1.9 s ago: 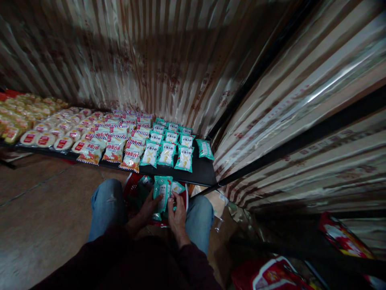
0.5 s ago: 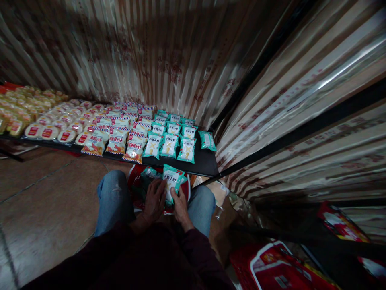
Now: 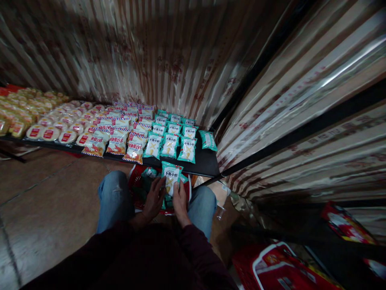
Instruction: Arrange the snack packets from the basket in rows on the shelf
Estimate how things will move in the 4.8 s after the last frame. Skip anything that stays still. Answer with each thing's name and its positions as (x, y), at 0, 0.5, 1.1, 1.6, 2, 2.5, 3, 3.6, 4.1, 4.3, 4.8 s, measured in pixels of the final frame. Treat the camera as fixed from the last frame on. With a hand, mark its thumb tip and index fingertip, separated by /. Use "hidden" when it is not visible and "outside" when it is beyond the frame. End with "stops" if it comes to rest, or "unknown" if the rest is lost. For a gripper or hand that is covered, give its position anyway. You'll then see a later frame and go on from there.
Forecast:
teal and white snack packet: (171, 179) (171, 168) (173, 154) (172, 154) (172, 152) (172, 151) (172, 149) stops
left hand: (164, 189)/(165, 178) (164, 177)/(166, 167) (167, 161)/(167, 153) (167, 160)/(166, 153) (168, 163)/(167, 151) (168, 162)/(167, 150) (169, 161)/(169, 150) (170, 159)/(169, 148) stops
right hand: (177, 182)/(176, 177) (175, 173)/(178, 165) (173, 159)/(181, 152) (172, 158)/(180, 152) (172, 158)/(179, 152) (173, 158)/(180, 149) (172, 157)/(174, 149) (172, 156)/(175, 148) stops

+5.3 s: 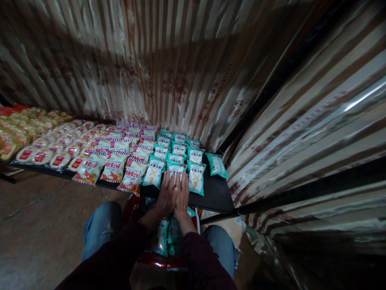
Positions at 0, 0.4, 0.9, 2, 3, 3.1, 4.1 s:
left hand: (175, 190)/(174, 176) (175, 194)/(173, 178) (151, 197)/(154, 185) (139, 184)/(134, 174) (139, 180)/(134, 170) stops
right hand: (174, 187)/(179, 174) (173, 190)/(176, 177) (163, 196)/(160, 184) (143, 176)/(140, 166) (139, 162)/(140, 153) stops

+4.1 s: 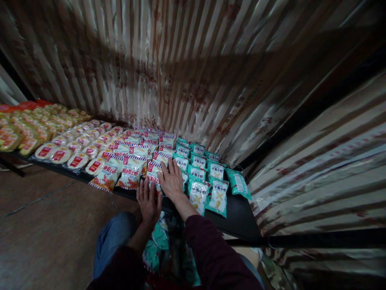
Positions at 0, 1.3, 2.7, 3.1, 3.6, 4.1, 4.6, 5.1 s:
left hand: (159, 192)/(154, 181) (159, 192)/(155, 180) (169, 202)/(170, 191) (175, 207)/(178, 198) (173, 206)/(178, 199) (172, 205)/(177, 197) stops
right hand: (159, 173)/(161, 162) (169, 183)/(169, 170) (188, 201)/(189, 188) (190, 200)/(194, 188) (191, 196)/(194, 184) (181, 203)/(180, 191) (175, 197)/(175, 186) (174, 195)/(175, 185)

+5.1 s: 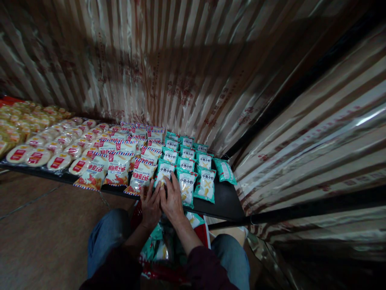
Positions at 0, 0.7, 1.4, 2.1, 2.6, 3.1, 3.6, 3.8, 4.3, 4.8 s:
teal and white snack packet: (186, 187) (185, 185) (185, 183) (184, 185) (182, 184) (181, 184) (181, 182) (181, 183) (181, 183) (184, 173)
left hand: (162, 197)/(165, 187) (162, 197)/(167, 190) (164, 202)/(170, 193) (183, 205)/(189, 194) (183, 202)/(190, 192) (183, 202)/(190, 191) (185, 201)/(189, 190) (185, 201)/(189, 190) (186, 201)/(189, 187) (189, 179)/(187, 166)
right hand: (163, 188)/(164, 177) (179, 194)/(182, 182) (179, 194)/(182, 182) (201, 197)/(208, 185) (205, 194)/(209, 183) (200, 204)/(202, 190) (190, 196)/(191, 182) (189, 196)/(190, 183) (191, 196)/(194, 183) (195, 181)/(199, 170)

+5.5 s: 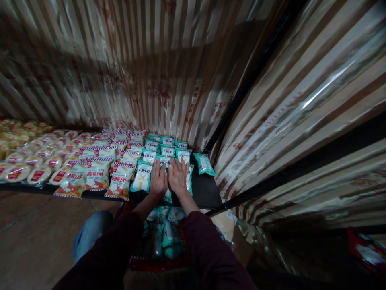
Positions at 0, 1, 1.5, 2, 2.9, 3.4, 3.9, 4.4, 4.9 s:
teal and white snack packet: hidden hidden hidden hidden (155, 227) (159, 232) (162, 230) stops
left hand: (166, 173)/(166, 163) (153, 244)/(158, 236) (152, 241)/(158, 231) (156, 255)/(158, 228) unknown
right hand: (171, 165)/(170, 159) (159, 241)/(154, 236) (160, 236)/(156, 230) (159, 233)/(158, 224) (165, 224)/(164, 221) (169, 224)/(170, 218) (173, 224)/(173, 218) (176, 224)/(178, 217) (177, 224)/(178, 218)

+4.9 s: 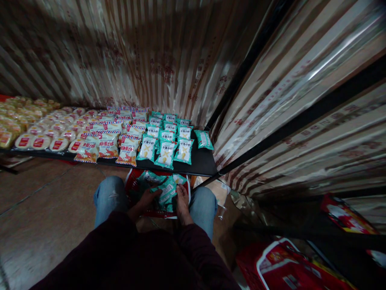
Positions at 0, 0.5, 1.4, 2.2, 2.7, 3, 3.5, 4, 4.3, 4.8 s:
teal and white snack packet: (168, 191) (166, 191) (172, 194) (173, 195) (177, 193) (180, 193) (183, 190) (188, 179) (189, 168) (188, 159)
left hand: (162, 190)/(162, 188) (163, 193)/(162, 186) (169, 211)/(174, 200) (166, 197)/(165, 193) (169, 195)/(168, 192) (171, 197)/(171, 192) (178, 190)/(177, 185) (182, 181)/(181, 176) (182, 176)/(180, 166) (180, 171)/(181, 159)
right hand: (178, 187)/(179, 184) (173, 190)/(172, 187) (177, 188)/(174, 189) (180, 187)/(176, 186) (179, 192)/(184, 185) (182, 194)/(188, 188) (185, 193)/(185, 188) (190, 182)/(188, 179) (192, 172)/(190, 169) (190, 162)/(189, 160)

